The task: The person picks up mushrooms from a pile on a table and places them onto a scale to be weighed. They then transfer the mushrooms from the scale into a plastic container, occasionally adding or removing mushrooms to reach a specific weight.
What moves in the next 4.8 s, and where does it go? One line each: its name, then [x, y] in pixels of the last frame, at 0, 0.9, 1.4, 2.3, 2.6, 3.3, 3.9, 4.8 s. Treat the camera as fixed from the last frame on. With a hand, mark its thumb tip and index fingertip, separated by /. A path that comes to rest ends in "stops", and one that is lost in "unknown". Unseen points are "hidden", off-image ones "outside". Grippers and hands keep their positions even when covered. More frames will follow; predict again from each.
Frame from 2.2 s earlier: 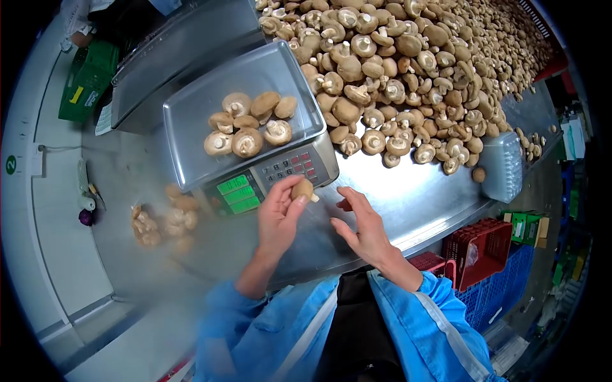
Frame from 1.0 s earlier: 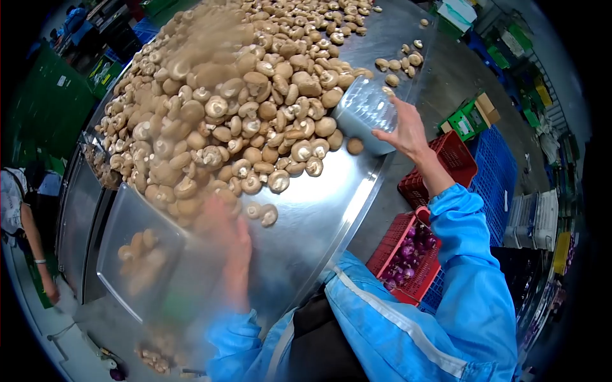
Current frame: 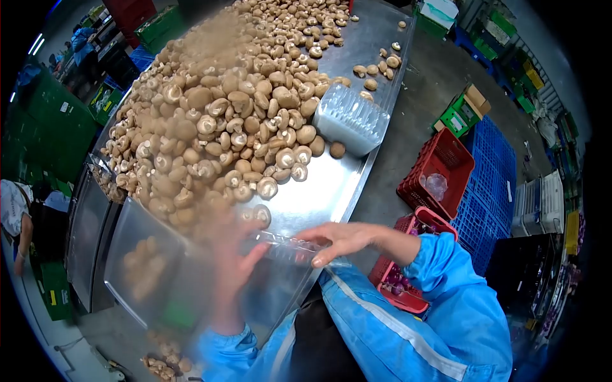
clear plastic tray of mushrooms: [143, 267] [143, 267] [143, 267] [143, 267] [144, 267] [103, 279] [82, 263] [82, 263]
clear plastic tray of mushrooms: [285, 249] [280, 160] [280, 177] [243, 252] [226, 266] [186, 259] [141, 262] [141, 262]
brown mushroom: hidden hidden hidden hidden hidden hidden [214, 231] [234, 229]
left hand: [260, 245]/[254, 218] [258, 175]/[262, 169] [260, 188]/[256, 183] [151, 307]/[141, 301] [149, 294]/[145, 288] [121, 308]/[111, 295] [99, 290]/[100, 284] [202, 306]/[201, 300]
right hand: [312, 262]/[291, 242] [306, 153]/[302, 157] [314, 164]/[305, 163] [270, 226]/[260, 221] [249, 240]/[239, 236] [202, 233]/[196, 229] [148, 243]/[148, 240] [247, 231]/[234, 217]

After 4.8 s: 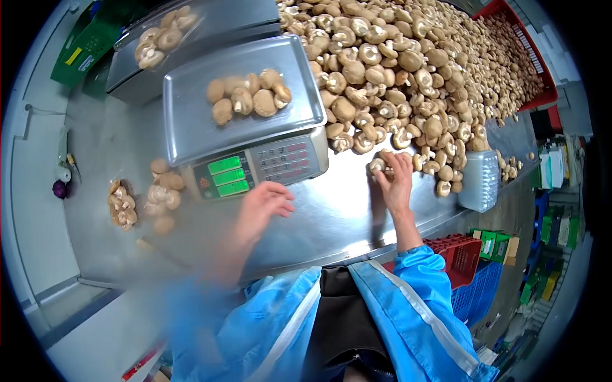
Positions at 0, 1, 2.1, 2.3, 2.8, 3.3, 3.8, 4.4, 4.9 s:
brown mushroom: [382, 166] [258, 82] [265, 85] stops
brown mushroom: hidden hidden [375, 80] [402, 128] [369, 204] [231, 87] [240, 81] stops
left hand: [282, 197]/[285, 190] [244, 97]/[235, 77] [354, 173]/[338, 141] [349, 182]/[341, 153] [357, 195]/[364, 190] [244, 92]/[233, 71] [266, 109]/[237, 84] [358, 113]/[334, 78] [375, 131]/[355, 95]
right hand: [377, 174]/[385, 156] [268, 84]/[268, 69] [376, 77]/[371, 66] [392, 117]/[388, 107] [374, 206]/[374, 186] [356, 179]/[351, 168] [366, 162]/[362, 151] [300, 40]/[299, 33] [339, 75]/[338, 80]

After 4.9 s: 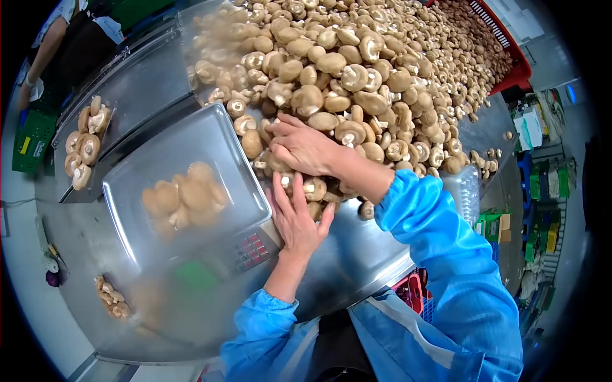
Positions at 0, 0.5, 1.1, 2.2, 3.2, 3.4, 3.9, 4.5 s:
handful of brown mushrooms: [301, 180] [330, 220] hidden [365, 273] stops
left hand: [331, 205]/[298, 174] [359, 254]/[353, 229] [334, 275]/[329, 255] [321, 276]/[317, 258] [314, 267]/[311, 249] [311, 265]/[308, 248] [313, 269]/[310, 252] [317, 270]/[312, 253]
right hand: [276, 148]/[279, 147] [329, 199]/[319, 188] [376, 348]/[372, 333] outside [409, 374]/[412, 363] [412, 377]/[415, 366] outside/[420, 373] outside

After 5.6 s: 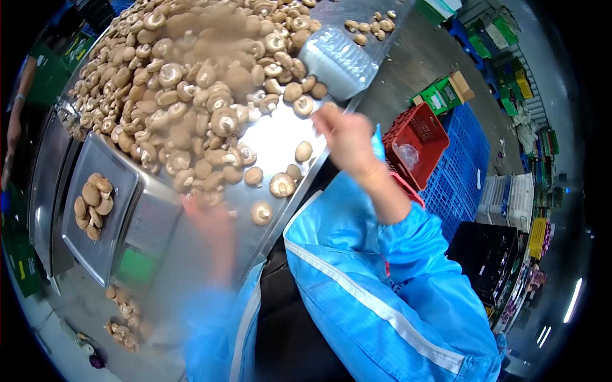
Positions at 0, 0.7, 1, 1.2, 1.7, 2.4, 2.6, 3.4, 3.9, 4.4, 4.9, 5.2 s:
clear plastic tray of mushrooms: hidden hidden hidden hidden hidden [334, 54] [335, 52] [234, 259] [222, 159] [216, 155] [198, 171] [127, 181]
handful of brown mushrooms: [274, 186] [274, 186] [257, 201] [242, 180] hidden hidden hidden hidden hidden hidden hidden hidden
left hand: [220, 204]/[193, 192] [248, 229]/[203, 201] [266, 216]/[231, 193] [254, 193]/[222, 172] [203, 124]/[168, 97] [243, 203]/[248, 191] [243, 184]/[246, 170] [208, 282]/[211, 278] [201, 178]/[200, 171] [200, 174]/[194, 164] [184, 207]/[165, 185] [116, 227]/[106, 206]
right hand: [315, 125]/[318, 120] [316, 140]/[312, 134] [271, 206]/[256, 167] [249, 195]/[243, 165] [243, 63]/[261, 20] [342, 74]/[361, 46] [341, 75]/[361, 45] [259, 251]/[253, 243] [256, 153]/[252, 149] [257, 146]/[254, 133] [243, 153]/[236, 138] [161, 161]/[155, 147]

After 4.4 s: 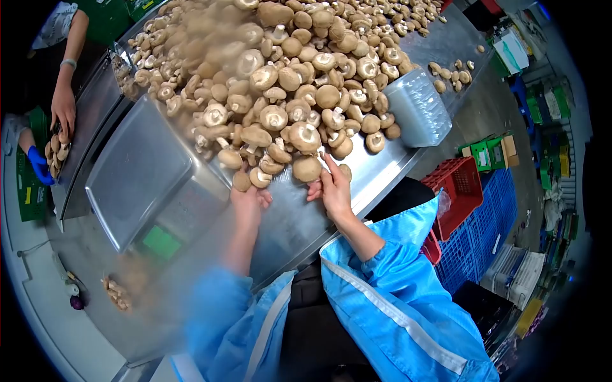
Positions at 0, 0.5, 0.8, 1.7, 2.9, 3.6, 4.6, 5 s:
clear plastic tray of mushrooms: [279, 164] [262, 181] [182, 168] [141, 173] stops
left hand: [257, 178]/[251, 164] [236, 212]/[219, 181] [155, 211]/[147, 183] [107, 164]/[102, 151] [122, 189]/[115, 173] [145, 184]/[133, 158] [316, 197]/[321, 185] [280, 154]/[269, 121]
right hand: [323, 169]/[322, 154] [313, 180]/[308, 159] [227, 162]/[221, 142] [217, 184]/[212, 164] [146, 201]/[118, 182] [298, 207]/[288, 198] [327, 155]/[328, 149] [419, 117]/[446, 94]

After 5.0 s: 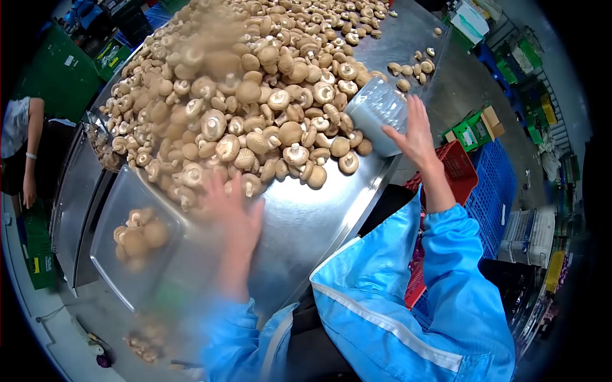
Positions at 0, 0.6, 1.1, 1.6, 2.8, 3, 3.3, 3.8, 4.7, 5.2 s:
clear plastic tray of mushrooms: hidden [388, 113] [271, 294] [237, 311] [297, 163] [303, 181] [305, 199] [184, 213] [134, 244] [134, 244]
brown mushroom: hidden hidden hidden hidden hidden hidden hidden hidden [177, 268] [239, 303]
left hand: [256, 201]/[237, 173] [258, 229]/[239, 205] [261, 276]/[261, 264] [227, 333]/[215, 330] [275, 181]/[275, 175] [284, 206]/[285, 199] [285, 225]/[282, 216] [173, 258]/[162, 240] [130, 303]/[127, 300] [113, 301]/[105, 293]
right hand: [384, 127]/[406, 96] [392, 137]/[411, 107] [289, 292]/[275, 273] [255, 301]/[249, 284] [329, 147]/[319, 146] [339, 171]/[329, 170] [347, 191]/[336, 184] [219, 196]/[208, 191] [215, 274]/[194, 264] [224, 279]/[202, 268]

